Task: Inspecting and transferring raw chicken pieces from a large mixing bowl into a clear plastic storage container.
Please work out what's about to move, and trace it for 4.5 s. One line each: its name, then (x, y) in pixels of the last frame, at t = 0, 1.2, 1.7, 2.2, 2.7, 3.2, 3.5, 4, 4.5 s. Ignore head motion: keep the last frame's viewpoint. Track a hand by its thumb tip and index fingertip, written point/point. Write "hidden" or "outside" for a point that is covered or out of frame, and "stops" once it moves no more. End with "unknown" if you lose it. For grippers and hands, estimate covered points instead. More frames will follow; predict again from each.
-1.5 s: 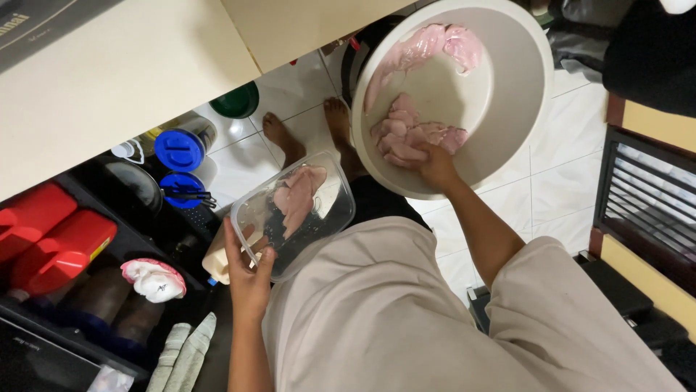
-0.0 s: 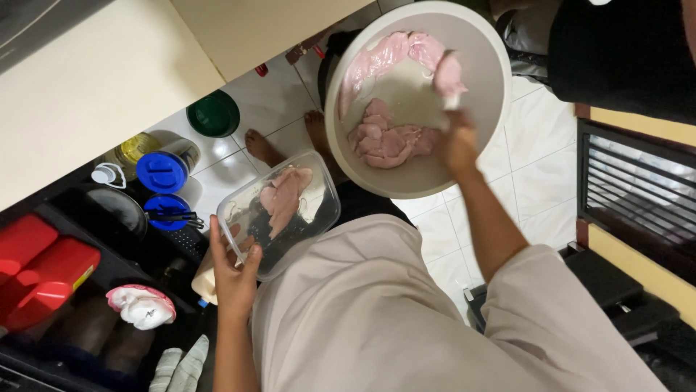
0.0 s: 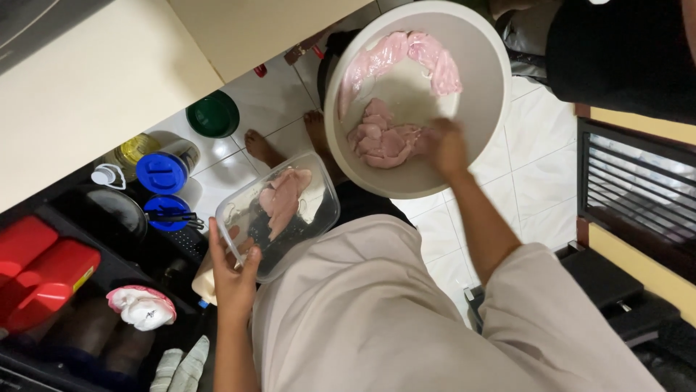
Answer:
clear plastic container: (278, 215) (273, 218) (276, 217) (266, 220) (265, 231) (284, 219) (283, 221) (278, 226) (271, 236)
long smooth chicken fillet: hidden hidden hidden hidden hidden hidden hidden (393, 138) (387, 160)
ragged tapered chicken fillet: (283, 198) (278, 202) (281, 199) (271, 205) (269, 211) (289, 201) (289, 201) (282, 210) (273, 218)
thick pink chicken piece: hidden (418, 150) (457, 128) (424, 104) (422, 93) (440, 105) stops
left hand: (255, 248)/(209, 221) (252, 251)/(204, 226) (256, 247)/(206, 220) (245, 255)/(196, 230) (245, 265)/(200, 242) (262, 250)/(219, 223) (263, 251)/(217, 223) (259, 262)/(211, 239) (253, 269)/(204, 248)
right hand: (427, 132)/(431, 119) (420, 161)/(420, 154) (460, 140)/(469, 120) (449, 130)/(452, 124) (415, 91)/(430, 88) (455, 112)/(456, 104) (412, 143)/(413, 129) (381, 160)/(380, 151) (384, 172)/(387, 163)

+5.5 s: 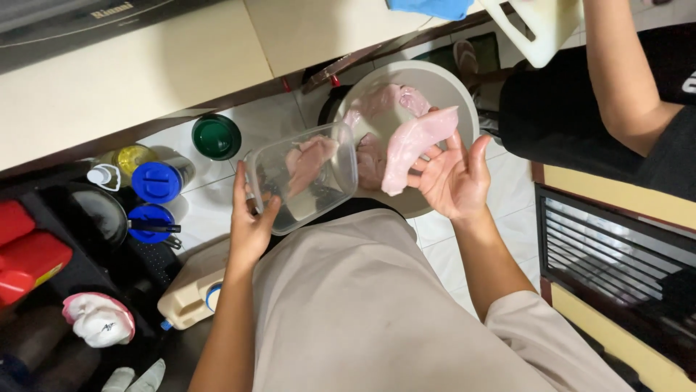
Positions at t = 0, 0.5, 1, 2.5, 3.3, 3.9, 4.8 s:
clear plastic container: (301, 177) (310, 174) (317, 165) (273, 196) (270, 198) (272, 194) (279, 196)
long smooth chicken fillet: (415, 142) (396, 139) (349, 147) (276, 189) (270, 192) (272, 190) (278, 190)
ragged tapered chicken fillet: (309, 162) (317, 161) (321, 159) (296, 175) (290, 179) (292, 178) (299, 179)
flat pink chicken piece: hidden hidden hidden hidden (383, 161) (386, 163) (395, 112)
left hand: (275, 196)/(236, 163) (277, 195)/(243, 164) (279, 183)/(249, 155) (242, 221)/(216, 205) (242, 223)/(222, 210) (244, 219)/(215, 205) (253, 220)/(221, 205)
right hand: (490, 139)/(441, 113) (479, 142)/(418, 111) (362, 199)/(341, 147) (377, 124)/(380, 121) (358, 171)/(367, 154) (389, 159)/(393, 160) (362, 168)/(370, 159)

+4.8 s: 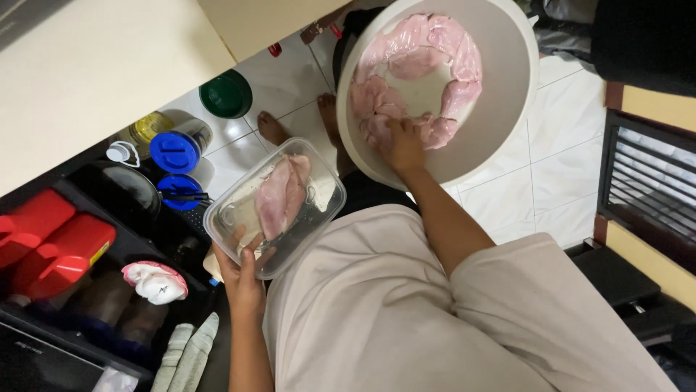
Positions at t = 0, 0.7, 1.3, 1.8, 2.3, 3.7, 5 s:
clear plastic container: (275, 207) (279, 206) (291, 204) (284, 208) (286, 207) (287, 211) (282, 219)
long smooth chicken fillet: (273, 200) (277, 200) (290, 196) (282, 203) (282, 201) (282, 205) (279, 212)
ragged tapered chicken fillet: (296, 183) (301, 182) (314, 181) (306, 187) (305, 184) (304, 188) (300, 195)
pointed pale chicken piece: (389, 122) (395, 126) (436, 81) stops
small pink chicken piece: (438, 132) (438, 132) (438, 132) (438, 132) (438, 132) (459, 108) (441, 128)
left hand: (245, 246)/(211, 226) (251, 246)/(213, 224) (262, 239)/(224, 214) (258, 244)/(219, 221) (259, 243)/(219, 220) (263, 246)/(221, 224) (260, 254)/(223, 231)
right hand: (380, 139)/(389, 126) (392, 134)/(400, 125) (440, 117)/(446, 115) (395, 137)/(406, 123) (388, 125)/(393, 119) (448, 116)/(455, 107) (393, 103)/(401, 99)

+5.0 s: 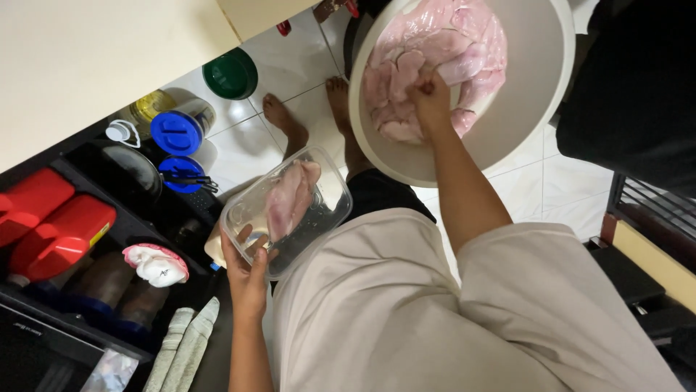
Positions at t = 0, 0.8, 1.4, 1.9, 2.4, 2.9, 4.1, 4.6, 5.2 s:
pink chicken slice: hidden hidden (402, 95) (436, 110) (433, 100) (433, 100) hidden hidden hidden
left hand: (261, 250)/(223, 223) (264, 237)/(226, 208) (262, 236)/(219, 209) (262, 239)/(217, 214) (268, 245)/(226, 216) (264, 248)/(219, 225) (261, 250)/(219, 224) (258, 250)/(215, 229) (261, 243)/(215, 219)
right hand: (410, 90)/(419, 86) (413, 73)/(414, 63) (391, 105)/(406, 102) (434, 118)/(439, 111) (454, 99)/(451, 90) (378, 131)/(388, 114) (426, 103)/(431, 85) (415, 145)/(420, 131) (422, 151)/(420, 142)

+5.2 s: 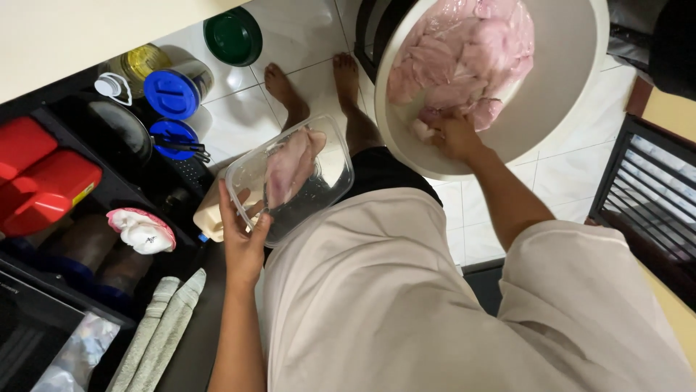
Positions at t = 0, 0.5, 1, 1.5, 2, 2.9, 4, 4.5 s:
long smooth chicken fillet: (283, 170) (280, 174) (281, 172) (286, 170) (287, 172) (297, 168) (294, 167) (290, 171)
ragged tapered chicken fillet: (308, 152) (304, 156) (306, 155) (311, 154) (311, 155) (322, 153) (321, 152) (316, 155)
pale curved chicken piece: (427, 128) (426, 131) (408, 116) (408, 116) (408, 116) (408, 116) hidden hidden
broad pink chicken piece: hidden hidden hidden hidden (465, 118) (486, 118) (475, 134) (459, 116)
left hand: (266, 214)/(218, 185) (265, 215)/(217, 186) (264, 214)/(219, 186) (269, 211)/(221, 181) (269, 212)/(221, 181) (276, 208)/(229, 173) (271, 209)/(220, 172) (267, 212)/(217, 174)
right hand: (431, 137)/(429, 128) (425, 126)/(421, 121) (437, 128)/(437, 116) (428, 130)/(432, 129) (415, 132)/(425, 134) (498, 121)/(488, 97) (472, 139)/(474, 129) (453, 129)/(459, 111)

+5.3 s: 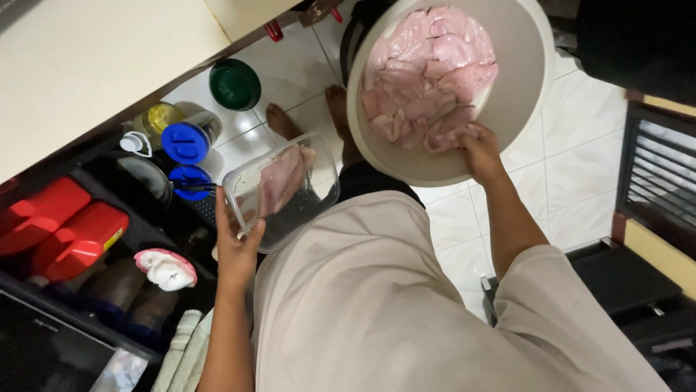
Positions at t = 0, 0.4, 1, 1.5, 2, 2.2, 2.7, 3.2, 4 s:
clear plastic container: (281, 192) (285, 186) (290, 173) (282, 180) (284, 189) stops
long smooth chicken fillet: (277, 182) (282, 177) (288, 164) (280, 171) (282, 178) stops
ragged tapered chicken fillet: (300, 166) (304, 162) (311, 147) (302, 153) (302, 164) stops
broad pink chicken piece: (449, 132) (448, 128) (451, 131) (453, 129) (451, 113) (470, 74) (470, 74) hidden hidden
left hand: (262, 220)/(215, 189) (266, 214)/(219, 184) (271, 203)/(222, 171) (264, 208)/(217, 178) (264, 218)/(219, 188) (267, 220)/(222, 189) stops
right hand: (458, 136)/(456, 134) (445, 132)/(456, 111) (452, 123)/(450, 114) (467, 120)/(463, 118) (457, 117)/(465, 111) (447, 122)/(452, 109) (464, 122)/(466, 113) (482, 100)/(488, 105) (439, 132)/(447, 122)

